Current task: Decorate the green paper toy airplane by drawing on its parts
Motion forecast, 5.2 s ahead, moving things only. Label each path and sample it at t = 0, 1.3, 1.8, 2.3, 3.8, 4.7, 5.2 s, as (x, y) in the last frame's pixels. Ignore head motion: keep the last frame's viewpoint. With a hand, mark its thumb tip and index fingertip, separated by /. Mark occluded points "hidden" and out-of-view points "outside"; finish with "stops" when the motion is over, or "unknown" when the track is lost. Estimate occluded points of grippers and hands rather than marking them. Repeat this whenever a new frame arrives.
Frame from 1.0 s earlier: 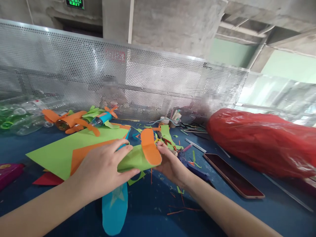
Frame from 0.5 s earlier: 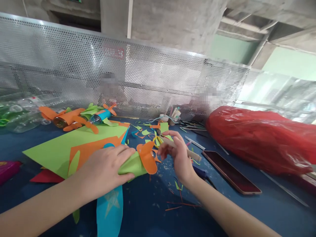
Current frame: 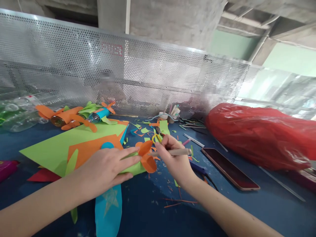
silver marker pen: (173, 153) (170, 151) (169, 154) (167, 157) (170, 153) (167, 155) (165, 155)
right hand: (155, 143)/(165, 152) (157, 146)/(165, 151) (154, 150)/(163, 155) (151, 154)/(161, 159) (157, 149)/(165, 154) (154, 151)/(162, 155) (150, 148)/(158, 155)

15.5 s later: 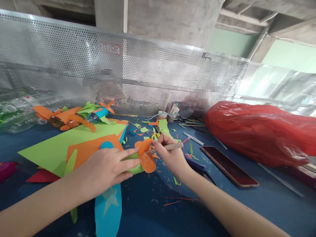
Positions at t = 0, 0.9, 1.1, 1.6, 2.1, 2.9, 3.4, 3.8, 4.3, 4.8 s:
right hand: (153, 140)/(161, 148) (150, 143)/(158, 151) (150, 144)/(158, 151) (149, 144)/(158, 151) (148, 145)/(158, 151) (150, 145)/(159, 151) (150, 144)/(160, 151) (150, 144)/(159, 151) (151, 144)/(159, 151) (158, 137)/(166, 148)

